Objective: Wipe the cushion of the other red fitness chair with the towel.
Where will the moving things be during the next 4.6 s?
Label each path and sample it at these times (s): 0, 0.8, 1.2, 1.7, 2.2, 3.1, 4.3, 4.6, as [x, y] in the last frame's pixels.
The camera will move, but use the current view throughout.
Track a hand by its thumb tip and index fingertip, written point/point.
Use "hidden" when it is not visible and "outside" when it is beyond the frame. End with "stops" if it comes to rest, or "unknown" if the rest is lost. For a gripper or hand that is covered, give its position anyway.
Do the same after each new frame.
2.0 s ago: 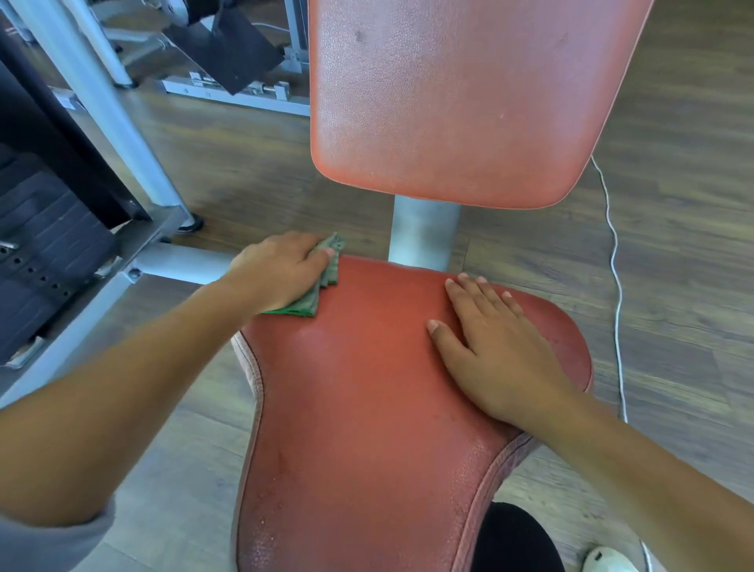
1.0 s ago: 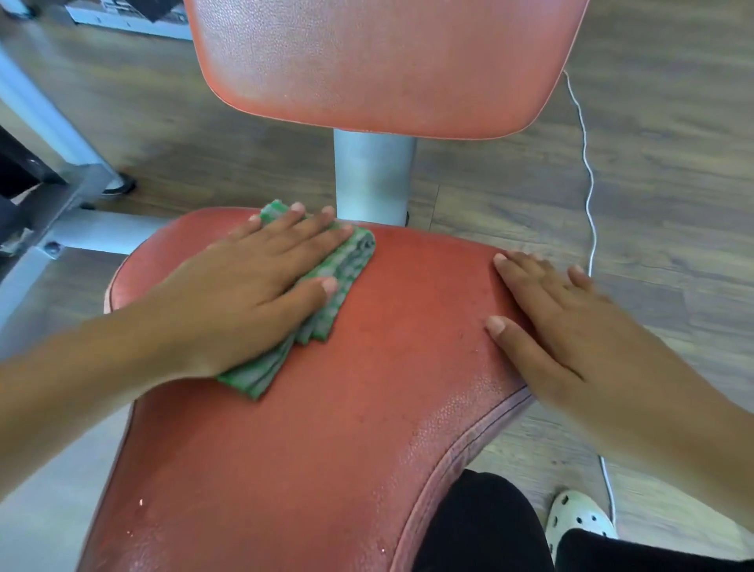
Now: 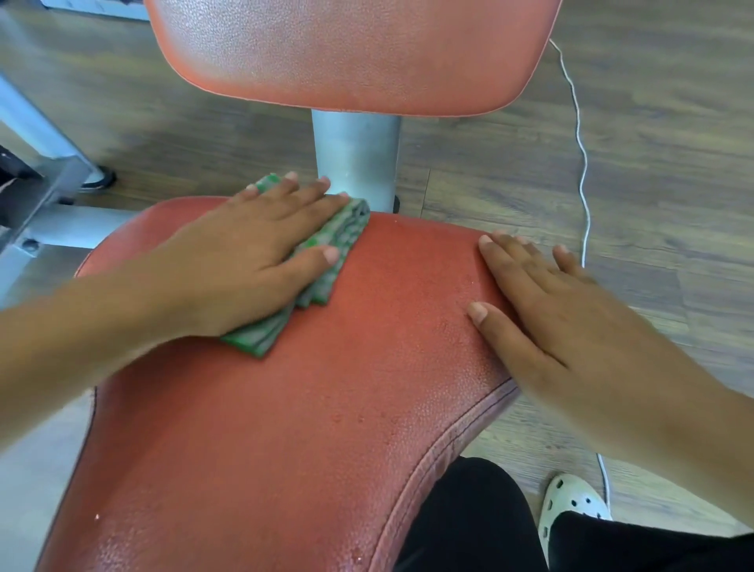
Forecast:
green checked towel: [295, 262] [276, 328] [284, 359] [306, 320] [284, 279] [209, 366] [317, 295] [163, 273]
left hand: [334, 254]/[360, 184] [319, 314]/[366, 243] [337, 346]/[385, 271] [353, 314]/[403, 248] [322, 271]/[363, 202] [265, 355]/[325, 268] [351, 291]/[390, 210] [193, 252]/[230, 185]
right hand: [479, 304]/[472, 220] [479, 303]/[476, 218] [478, 304]/[473, 222] [481, 304]/[473, 218] [482, 307]/[472, 221] [519, 303]/[502, 214] [442, 313]/[446, 231] [316, 296]/[322, 203]

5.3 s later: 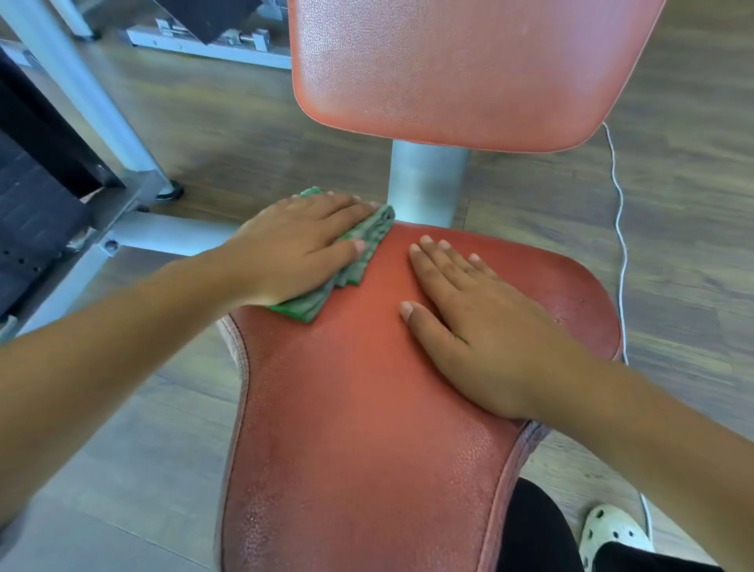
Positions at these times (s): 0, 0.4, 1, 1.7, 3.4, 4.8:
green checked towel: [330, 250] [329, 277] [286, 333] [280, 279] [271, 492] [392, 326]
left hand: [360, 242]/[374, 199] [358, 272]/[382, 215] [310, 318]/[341, 255] [320, 256]/[312, 209] [310, 437]/[282, 331] [310, 246]/[312, 202]
right hand: [407, 301]/[407, 233] [408, 299]/[406, 233] [419, 299]/[406, 233] [413, 297]/[407, 235] [413, 369]/[390, 299] [337, 291]/[378, 227]

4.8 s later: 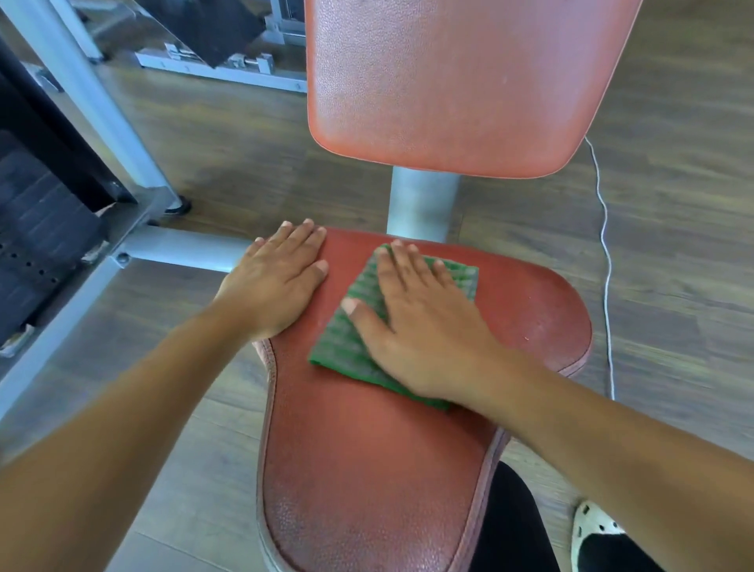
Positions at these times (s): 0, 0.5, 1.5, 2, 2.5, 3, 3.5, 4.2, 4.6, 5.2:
green checked towel: [396, 328] [488, 328] [533, 312] [514, 309] [528, 317] [527, 310] [544, 309] [539, 330] [513, 371] [520, 353]
left hand: [322, 258]/[323, 220] [338, 264]/[330, 217] [344, 264]/[335, 218] [345, 261]/[335, 217] [373, 306]/[373, 238] [379, 300]/[382, 242] [380, 300]/[382, 242] [385, 308]/[375, 255] [448, 482]/[409, 307] [472, 511]/[422, 317]
right hand: [350, 298]/[382, 242] [449, 316]/[444, 249] [490, 303]/[486, 242] [472, 299]/[470, 235] [482, 311]/[483, 247] [487, 312]/[477, 255] [515, 312]/[496, 253] [502, 334]/[487, 270] [496, 456]/[449, 320] [507, 374]/[468, 316]

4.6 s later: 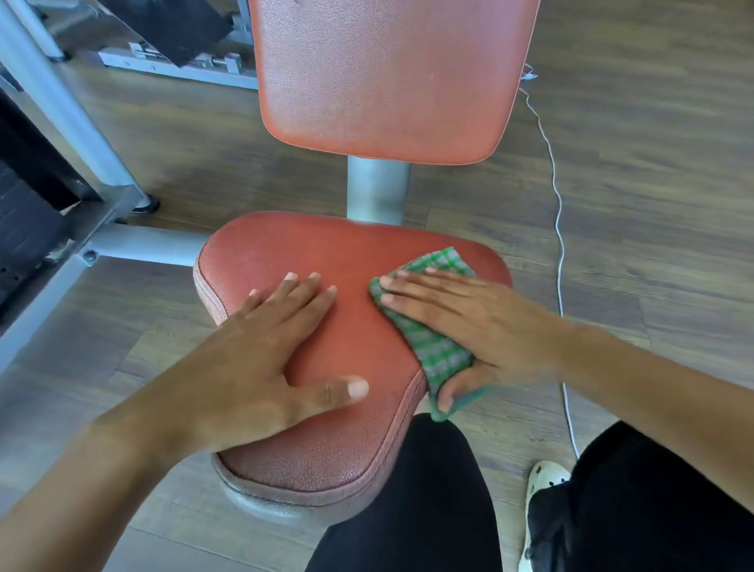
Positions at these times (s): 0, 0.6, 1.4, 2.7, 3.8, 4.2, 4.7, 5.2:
green checked towel: [438, 326] [450, 314] [415, 339] [442, 266] [413, 257] [459, 275] [441, 301] [439, 308]
left hand: [355, 391]/[345, 271] [375, 413]/[354, 279] [374, 414]/[349, 275] [337, 267]/[316, 232] [328, 257]/[320, 214] [327, 260]/[320, 216] [315, 261]/[301, 216] [297, 318]/[299, 250]
right hand: [424, 398]/[385, 286] [440, 334]/[404, 282] [408, 416]/[366, 302] [389, 244]/[418, 217] [369, 233]/[396, 231] [421, 244]/[442, 231] [391, 289]/[407, 246] [384, 299]/[400, 255]

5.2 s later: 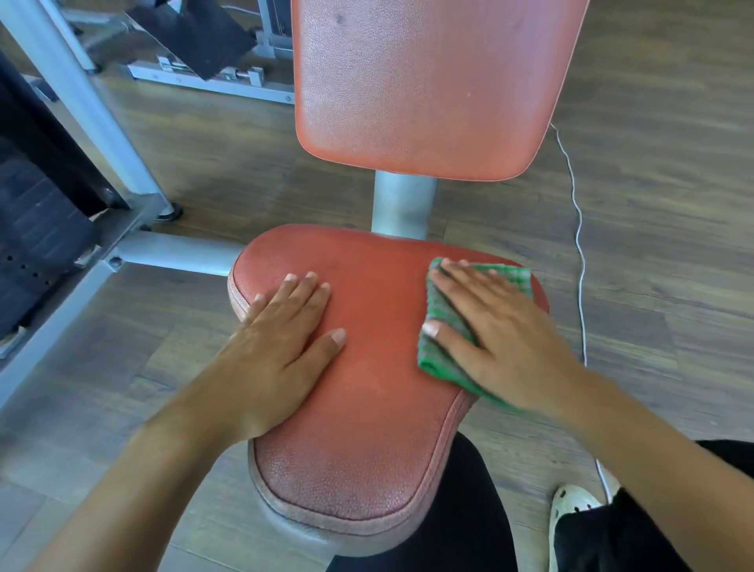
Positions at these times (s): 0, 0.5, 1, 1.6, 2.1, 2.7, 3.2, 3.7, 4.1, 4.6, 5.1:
green checked towel: [478, 328] [476, 344] [467, 352] [465, 359] [460, 361] [465, 319] [440, 292] [404, 308] [413, 305] [382, 288] [324, 277]
left hand: [340, 337]/[335, 265] [341, 336]/[334, 267] [344, 337]/[332, 266] [352, 446]/[342, 324] [351, 437]/[340, 321] [373, 381]/[363, 280] [338, 344]/[345, 263] [313, 309]/[352, 259] [448, 290]/[435, 240] [402, 283]/[414, 236] [346, 270]/[354, 226]
right hand: [425, 318]/[434, 271] [429, 339]/[424, 294] [425, 357]/[415, 301] [450, 446]/[413, 314] [442, 453]/[407, 312] [424, 345]/[416, 266] [384, 290]/[407, 233] [453, 265]/[464, 230] [473, 265]/[460, 237] [453, 275]/[457, 235] [452, 275]/[457, 234]

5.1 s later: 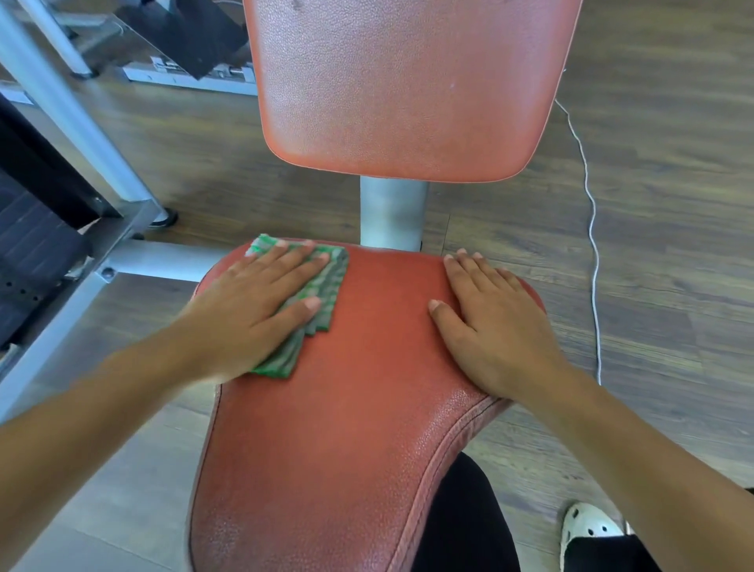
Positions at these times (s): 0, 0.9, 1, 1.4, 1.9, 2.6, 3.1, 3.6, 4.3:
green checked towel: [290, 304] [322, 336] [286, 312] [303, 382] [337, 507] [293, 511] [262, 309] [250, 303] [335, 293]
left hand: [311, 298]/[325, 242] [343, 340]/[362, 266] [310, 311]/[323, 246] [350, 392]/[351, 293] [417, 565]/[383, 420] outside/[328, 462] [280, 325]/[293, 272] [274, 309]/[287, 251] [375, 300]/[376, 244]

